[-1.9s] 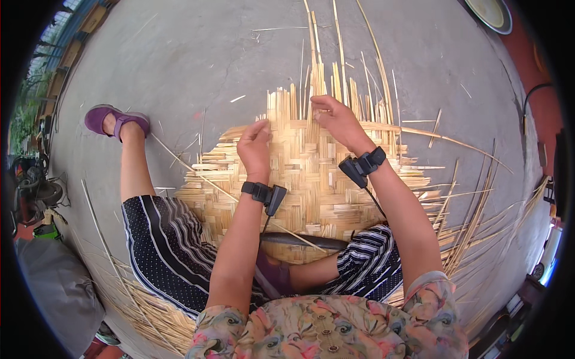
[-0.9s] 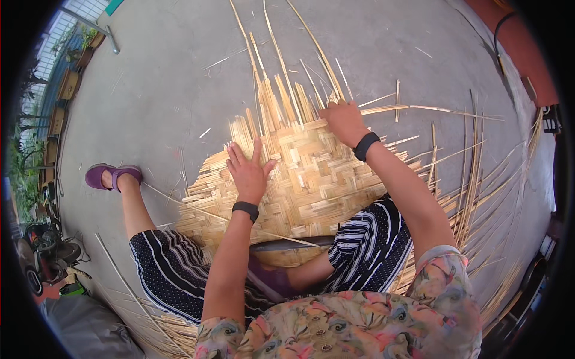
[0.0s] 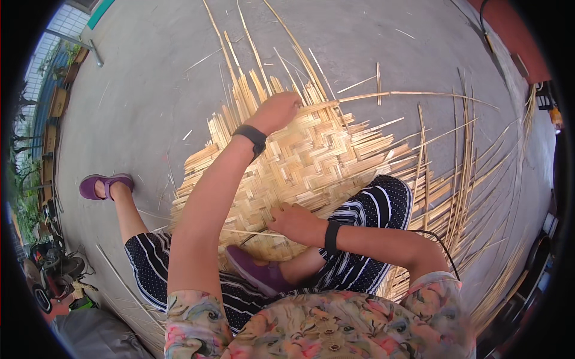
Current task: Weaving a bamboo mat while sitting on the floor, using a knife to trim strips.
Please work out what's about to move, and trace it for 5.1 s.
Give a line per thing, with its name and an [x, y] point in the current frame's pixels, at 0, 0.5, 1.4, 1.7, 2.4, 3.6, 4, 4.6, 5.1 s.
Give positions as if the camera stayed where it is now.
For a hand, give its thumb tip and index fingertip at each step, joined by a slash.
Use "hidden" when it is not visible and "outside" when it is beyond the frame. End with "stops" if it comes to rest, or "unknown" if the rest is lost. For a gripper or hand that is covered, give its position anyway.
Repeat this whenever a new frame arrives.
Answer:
dark-bladed knife: [291, 199] [313, 145] [333, 204] [333, 204] [333, 204] [324, 219] [312, 215] [295, 230] [300, 268]
long curved bamboo strip: [404, 92] [410, 71] [370, 141] stops
left hand: [296, 104]/[296, 100] [362, 91]/[355, 96] [297, 115]/[298, 109] [301, 123]/[299, 120] [294, 111]/[292, 108] [253, 151]/[241, 152] [238, 124]/[232, 125] [241, 124]/[239, 121] [259, 147]/[254, 142]
right hand: [281, 227]/[278, 225] [339, 168]/[323, 147] [351, 233]/[346, 220] [332, 85]/[344, 82] [295, 99]/[294, 93] [336, 206]/[333, 205] [328, 213]/[325, 212] [318, 229]/[316, 220] [309, 290]/[298, 262]

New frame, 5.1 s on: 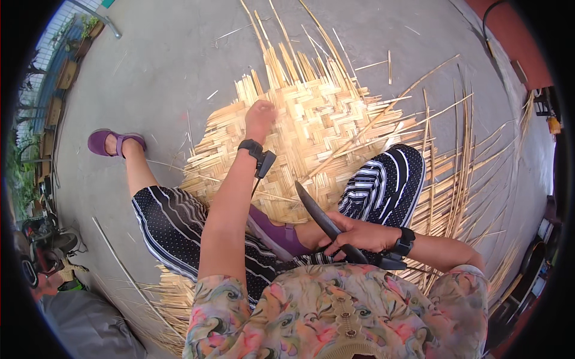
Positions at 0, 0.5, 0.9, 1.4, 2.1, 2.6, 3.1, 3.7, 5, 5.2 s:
dark-bladed knife: [323, 220] [312, 172] [302, 161] [295, 153] [303, 172] [316, 206] [313, 209] [314, 210] [298, 141] [294, 140]
left hand: [278, 112]/[273, 107] [280, 121]/[276, 117] [281, 116]/[277, 115] [266, 89]/[262, 87] [284, 131]/[273, 127] [274, 107]/[275, 96] [265, 128]/[280, 119] [265, 149]/[290, 147] [276, 105]/[272, 106] [274, 102]/[269, 101]
right hand: [332, 245]/[317, 220] [330, 203]/[322, 177] [307, 192]/[307, 167] [302, 186]/[302, 161] [313, 205]/[315, 176] [331, 243]/[330, 216] [331, 244]/[328, 220] [332, 245]/[328, 220] [309, 175]/[307, 156] [302, 174]/[302, 154]

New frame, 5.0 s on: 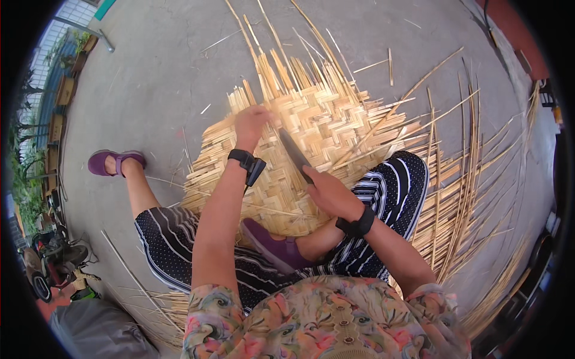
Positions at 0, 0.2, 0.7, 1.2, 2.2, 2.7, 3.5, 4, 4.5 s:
dark-bladed knife: [296, 155] [292, 154] [287, 153] [289, 150] [318, 169] [315, 174] [333, 156] [330, 148] [326, 144]
left hand: [273, 115]/[269, 116] [271, 112]/[266, 111] [267, 107]/[261, 106] [264, 105]/[264, 99] [288, 66]/[283, 70] [298, 70]/[289, 73] [312, 104]/[307, 103] [315, 105]/[312, 105] [319, 100]/[315, 98]
right hand: [309, 189]/[307, 168] [302, 187]/[302, 166] [296, 183]/[296, 160] [296, 183]/[297, 160] [343, 219]/[334, 182] [339, 218]/[329, 184] [341, 198]/[342, 171] [331, 187]/[335, 162] [326, 185]/[332, 157]

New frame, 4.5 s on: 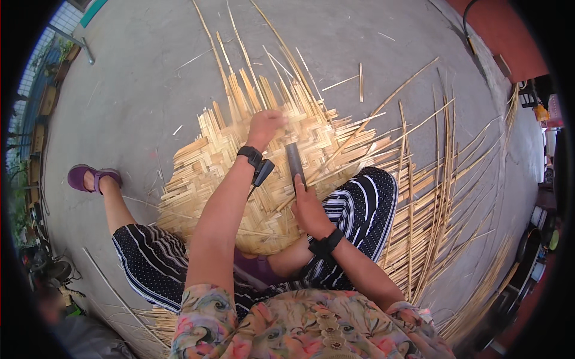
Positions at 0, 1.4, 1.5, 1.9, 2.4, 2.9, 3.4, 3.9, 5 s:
dark-bladed knife: [295, 164] [303, 206] [300, 201] [282, 213] [285, 204] [304, 224] [303, 189] [292, 223] [289, 200]
thin straight bamboo strip: [225, 54] [225, 54] [225, 54] [222, 52] [215, 64] [280, 188] [271, 193] [263, 198] [261, 177]
left hand: [288, 120]/[283, 118] [251, 99]/[251, 98] [236, 89]/[237, 88] [231, 73]/[225, 74] [221, 60]/[218, 66] [272, 162]/[270, 161] [282, 174]/[282, 171] [263, 180]/[248, 169] [266, 168]/[265, 162]
right hand: [296, 204]/[301, 177] [324, 251]/[317, 217] [322, 248]/[314, 214] [310, 255]/[299, 222] [311, 247]/[302, 216] [315, 266]/[313, 234] [312, 229]/[321, 201] [305, 250]/[305, 234] [293, 221]/[295, 200]

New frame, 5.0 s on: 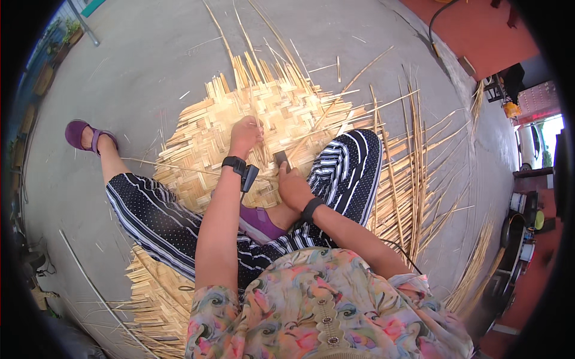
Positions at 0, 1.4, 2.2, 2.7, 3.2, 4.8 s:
dark-bladed knife: [282, 162] [285, 168] [286, 168] [285, 169] [301, 200] [299, 215]
thin straight bamboo strip: [261, 133] [259, 113] [272, 125] hidden hidden hidden
left hand: [263, 129]/[262, 125] [258, 108]/[258, 103] [270, 122]/[268, 119] [271, 129]/[265, 129] [277, 162]/[277, 159] [260, 115]/[263, 105]
right hand: [286, 182]/[287, 162] [292, 196]/[287, 176] [291, 199]/[288, 177] [293, 195]/[290, 179] [332, 239]/[318, 216] [331, 251]/[317, 233]

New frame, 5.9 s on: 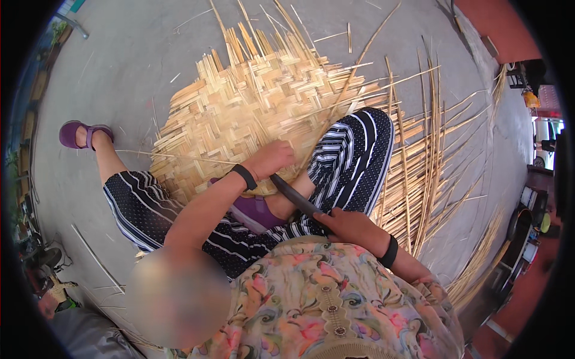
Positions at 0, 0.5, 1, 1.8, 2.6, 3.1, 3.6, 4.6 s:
dark-bladed knife: [296, 198] [314, 210] [446, 204] [305, 174] [303, 169] stops
left hand: [285, 165]/[288, 163] [285, 160]/[284, 161] [280, 135]/[272, 134] [279, 145]/[277, 149] [280, 147]/[277, 146] [280, 141]/[275, 140] [280, 136]/[275, 133] [287, 151]/[288, 151]
right hand: [332, 240]/[317, 215] [341, 249]/[332, 225] [422, 245]/[434, 221] [339, 224]/[331, 210] [359, 225]/[351, 210] [363, 228]/[356, 212] [363, 231]/[355, 215] [372, 228]/[366, 211]

